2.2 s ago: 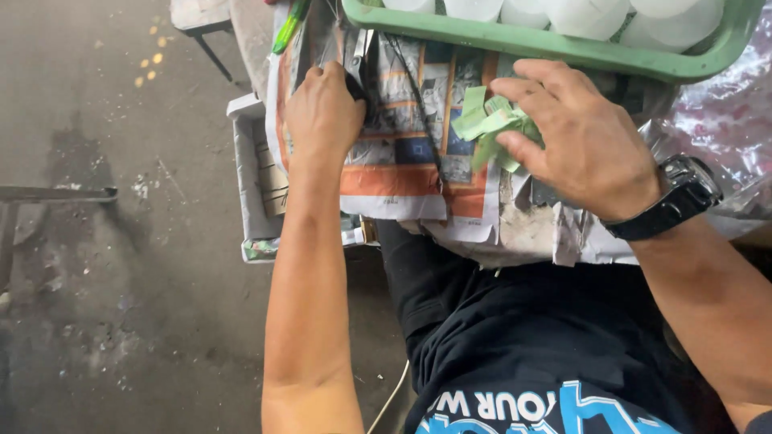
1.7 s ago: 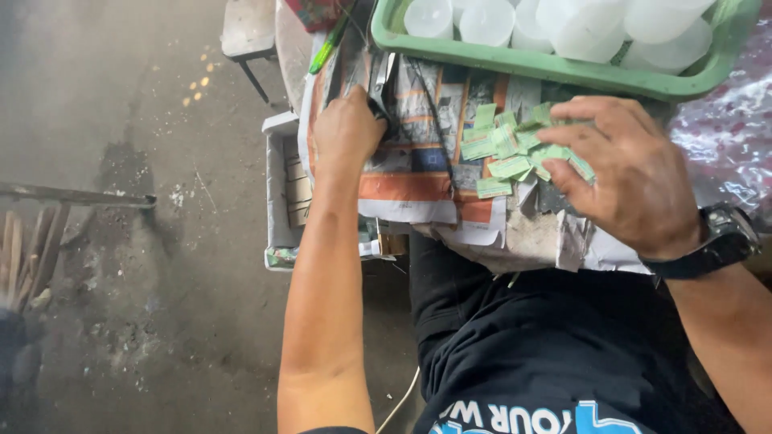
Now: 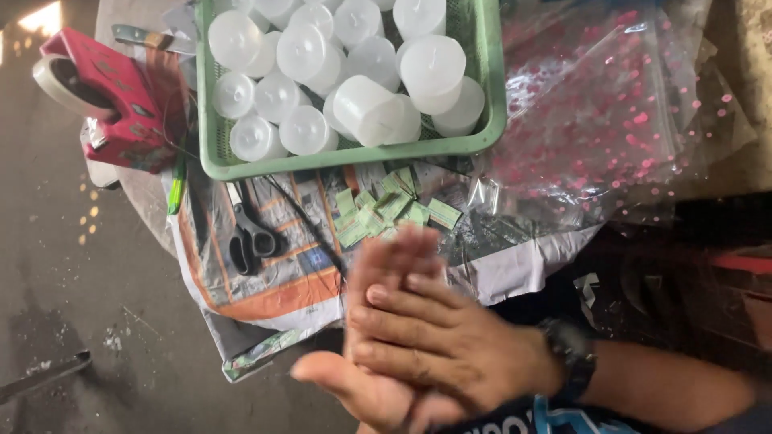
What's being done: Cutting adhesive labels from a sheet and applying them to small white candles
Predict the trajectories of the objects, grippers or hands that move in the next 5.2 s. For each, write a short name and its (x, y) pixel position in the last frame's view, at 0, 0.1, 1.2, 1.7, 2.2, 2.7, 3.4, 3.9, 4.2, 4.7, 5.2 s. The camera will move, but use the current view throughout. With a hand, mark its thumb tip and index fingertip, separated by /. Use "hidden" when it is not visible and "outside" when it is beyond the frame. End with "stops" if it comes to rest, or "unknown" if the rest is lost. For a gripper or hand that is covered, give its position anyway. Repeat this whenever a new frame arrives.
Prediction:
small green label: hidden hidden hidden hidden hidden hidden hidden (363, 249) (389, 257) (396, 253) (375, 250)
right hand: (414, 379)/(364, 351) (422, 433)/(357, 346) (645, 207)/(644, 210) (468, 213)/(469, 188) (415, 250)/(412, 229) (403, 262)/(400, 236) (404, 263)/(399, 241) (400, 254)/(396, 239) (404, 245)/(401, 254) (413, 244)/(424, 255) unknown

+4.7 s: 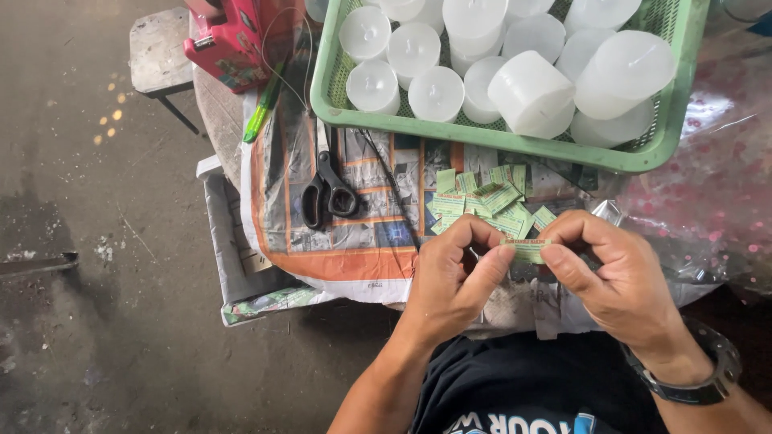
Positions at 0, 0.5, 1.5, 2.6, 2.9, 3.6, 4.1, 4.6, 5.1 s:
pink tape dispenser: (241, 40) (241, 40) (241, 40) (241, 40) (241, 40) (167, 67) (224, 163) (251, 135) (267, 142)
white candle: (624, 74) (624, 74) (578, 214) (586, 222) (616, 229) (639, 244) (616, 251) (599, 257) (587, 251)
small green label: (525, 251) (509, 242) (584, 242) (587, 246) (616, 252) (643, 266) (626, 270) (599, 281) (589, 274)
left hand: (507, 248)/(496, 258) (482, 241)/(483, 253) (560, 239)/(537, 251) (496, 221)/(484, 232) (231, 67)/(173, 60) (123, 81)/(118, 83) (160, 217)/(154, 214) (266, 182)/(212, 172) (265, 226)/(251, 233)

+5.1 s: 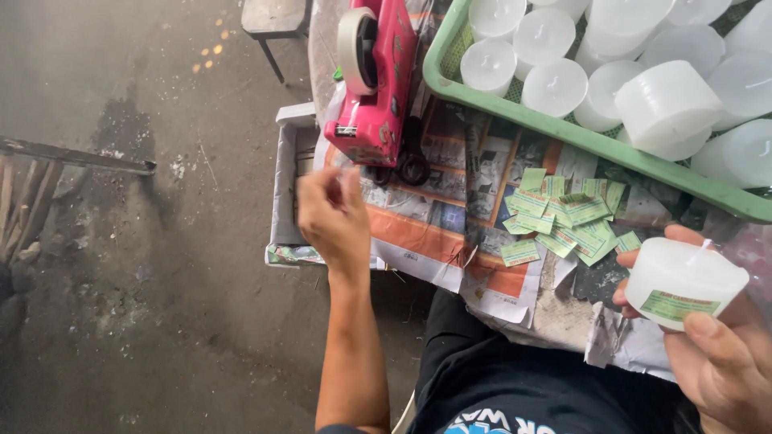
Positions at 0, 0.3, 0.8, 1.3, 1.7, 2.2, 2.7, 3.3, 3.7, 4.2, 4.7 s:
black-handled scissors: (410, 159) (410, 159) (410, 159) (423, 160) (446, 151) (488, 199) (488, 178) stops
white candle: (684, 283) (679, 278) (673, 278) (678, 272) (681, 277) (680, 279) (661, 275) (650, 262) (634, 257) (638, 261) (637, 274)
small green label: (678, 307) (676, 305) (669, 301) (676, 292) (678, 297) (682, 299) (657, 296) (667, 276) (626, 277) (629, 284) (634, 298)
left hand: (359, 170)/(341, 173) (404, 178)/(378, 182) (412, 151)/(397, 179) (423, 177)/(388, 173) (456, 193)/(439, 179) (479, 222)/(456, 206) (362, 118)/(363, 140) (356, 163)/(355, 160) (577, 283)/(552, 282) (612, 282)/(579, 271) (613, 288)/(564, 267)
right hand: (692, 315)/(670, 232) (690, 314)/(664, 226) (686, 309)/(657, 230) (688, 303)/(662, 227) (690, 307)/(666, 230) (696, 305)/(673, 226) (669, 307)/(646, 224) (682, 289)/(622, 225) (641, 281)/(628, 217) (641, 287)/(642, 220) (645, 298)/(632, 229)

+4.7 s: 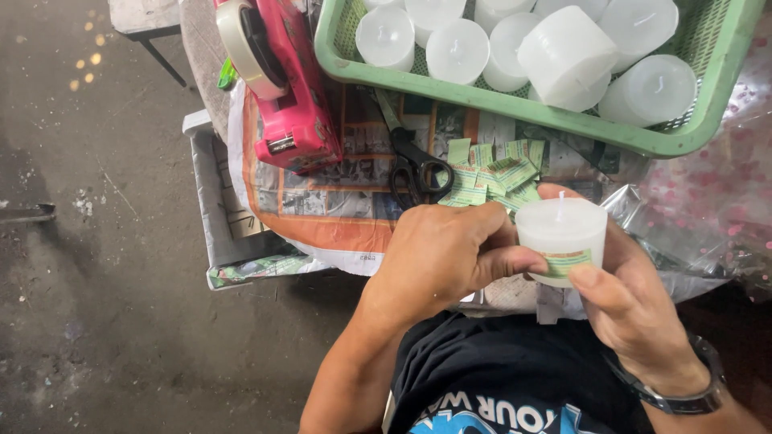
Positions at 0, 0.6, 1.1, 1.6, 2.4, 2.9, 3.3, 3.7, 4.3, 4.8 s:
white candle: (561, 239) (583, 225) (593, 217) (578, 227) (555, 223) (564, 216) (556, 216) (563, 214) (570, 240) (563, 249)
small green label: (562, 263) (594, 241) (594, 236) (575, 251) (569, 238) (568, 236) (562, 236) (571, 237) (581, 247) (562, 274)
left hand: (539, 262)/(493, 247) (583, 336)/(558, 239) (564, 331)/(546, 233) (257, 121)/(276, 137) (290, 201)/(299, 204) (569, 225)/(585, 228) (575, 217)/(586, 216) (576, 221)/(574, 217) (579, 238)/(572, 217) (534, 203)/(528, 174)
right hand: (571, 264)/(550, 193) (617, 244)/(555, 185) (610, 246)/(583, 177) (589, 262)/(582, 184) (579, 235)/(563, 191) (588, 223)/(559, 182) (584, 222)/(551, 184) (583, 223)/(547, 188) (562, 253)/(554, 204) (564, 280)/(562, 208)

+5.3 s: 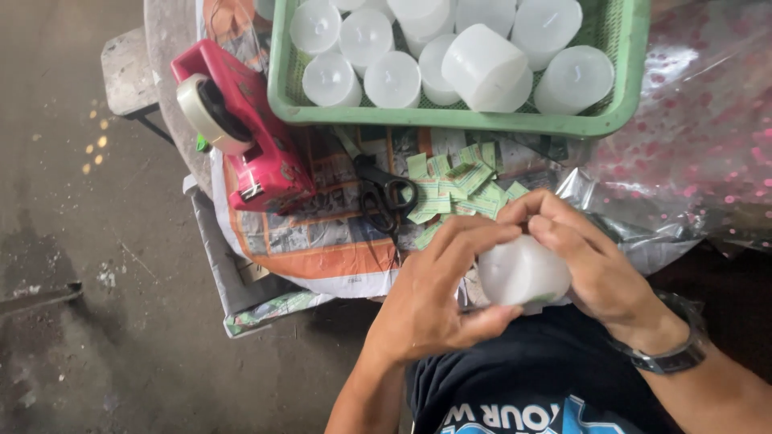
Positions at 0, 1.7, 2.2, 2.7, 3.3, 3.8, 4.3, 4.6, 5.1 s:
white candle: (522, 272) hidden hidden outside (540, 41) (558, 36) stops
white candle: (484, 66) (484, 66) hidden hidden (494, 27) (500, 33) (638, 169) (569, 212) (532, 189)
small green label: (540, 298) hidden hidden outside hidden hidden (539, 63) stops
left hand: (516, 308)/(510, 232) (415, 282)/(396, 234) (539, 40)/(569, 6) (516, 36)/outside (492, 71)/outside (514, 72)/outside (410, 164)/(399, 165) (446, 175)/(434, 172) (446, 187)/(438, 194)

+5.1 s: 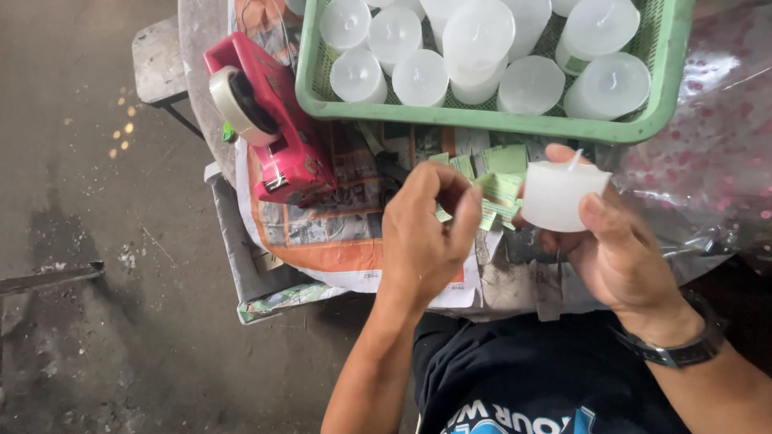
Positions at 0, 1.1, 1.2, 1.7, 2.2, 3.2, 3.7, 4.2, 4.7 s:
white candle: (562, 197) (547, 206) (560, 198) (544, 207) (538, 212) (536, 225) (520, 226) (523, 220) (536, 221)
small green label: (480, 183) (533, 237) (547, 233) (532, 226) (544, 230) (554, 250) (543, 247) (527, 246) (529, 244)
left hand: (475, 191)/(466, 199) (526, 234)/(517, 214) (533, 242)/(509, 213) (512, 229)/(501, 235) (531, 229)/(504, 242) (254, 181)/(260, 185) (277, 207)/(289, 216) (437, 273)/(440, 270) (515, 252)/(487, 254)
right hand: (588, 199)/(552, 156) (542, 238)/(552, 152) (556, 228)/(567, 148) (553, 230)/(548, 156) (554, 237)/(535, 166) (548, 251)/(533, 175) (536, 249)/(515, 183) (526, 245)/(533, 172) (543, 249)/(548, 173)

